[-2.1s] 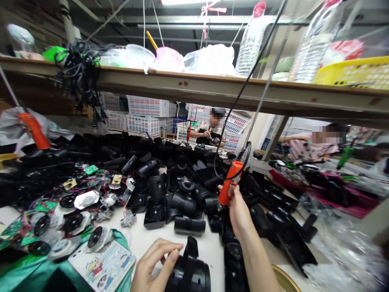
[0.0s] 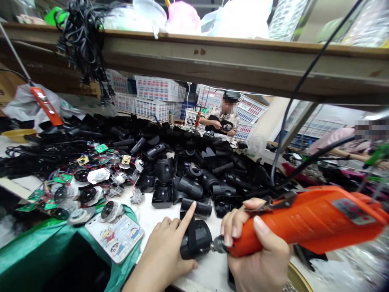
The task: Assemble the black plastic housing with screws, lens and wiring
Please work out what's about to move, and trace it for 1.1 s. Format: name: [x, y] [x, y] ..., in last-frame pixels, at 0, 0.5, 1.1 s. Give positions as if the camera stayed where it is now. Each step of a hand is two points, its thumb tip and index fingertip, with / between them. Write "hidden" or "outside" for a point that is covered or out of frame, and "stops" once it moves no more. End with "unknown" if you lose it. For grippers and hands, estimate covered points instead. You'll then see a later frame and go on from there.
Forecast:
orange electric screwdriver: [298, 223] [255, 207] [239, 197]
left hand: [188, 263]/[192, 203] [187, 256]/[187, 203] [188, 254]/[187, 200]
right hand: [256, 212]/[249, 204] [225, 202]/[225, 198] [210, 192]/[210, 191]

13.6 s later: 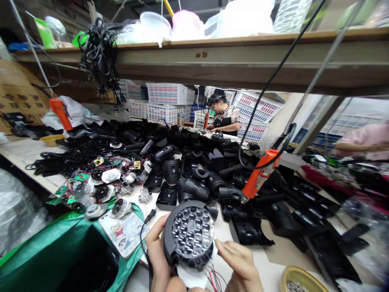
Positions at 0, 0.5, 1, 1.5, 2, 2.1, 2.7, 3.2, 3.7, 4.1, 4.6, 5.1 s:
open black housing half-shell: hidden [176, 243] [182, 232] [183, 241] [189, 239] [188, 239] [174, 224] [161, 220] [169, 228] [168, 224] [170, 222] [156, 237]
lens module with wired circuit board: hidden [195, 241] [182, 223] [182, 233] [189, 235] [188, 237] [174, 218] [159, 212] [168, 219] [167, 216] [170, 218] [170, 233]
black power cord: [144, 239] [144, 239] [144, 239] [144, 239] [144, 239] [144, 239] hidden hidden hidden [205, 257] [197, 265] [200, 270]

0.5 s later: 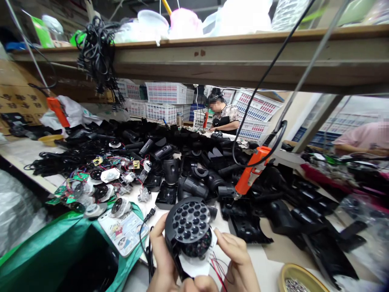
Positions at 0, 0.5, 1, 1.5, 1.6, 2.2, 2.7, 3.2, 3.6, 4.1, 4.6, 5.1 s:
open black housing half-shell: [175, 242] [181, 231] [182, 240] [187, 237] [187, 237] [172, 223] [160, 218] [167, 226] [167, 222] [169, 221] [155, 236] [167, 215]
lens module with wired circuit board: [194, 239] [180, 221] [181, 232] [188, 233] [187, 235] [172, 217] [158, 211] [166, 218] [166, 215] [169, 217] [169, 231] [169, 212]
black power cord: [143, 239] [143, 239] [143, 239] [143, 239] [143, 239] hidden hidden hidden [204, 255] [195, 263] [199, 267] [192, 267]
left hand: [178, 230]/[179, 213] [158, 212]/[161, 203] [179, 235]/[167, 207] [188, 235]/[175, 211] [186, 236]/[173, 211] [180, 216]/[157, 201] [164, 210]/[144, 196] [170, 222]/[160, 202] [173, 236]/[159, 201] [181, 234]/[153, 199] [185, 230]/[123, 220] [181, 221]/[145, 197]
right hand: [217, 232]/[202, 241] [207, 252]/[207, 220] [223, 237]/[211, 215] [203, 241]/[205, 212] [200, 241]/[204, 211] [192, 266]/[205, 225] [191, 254]/[186, 255] [186, 250]/[175, 248] [193, 252]/[188, 241] [202, 227]/[193, 219] [192, 227]/[185, 220] [191, 228]/[183, 230]

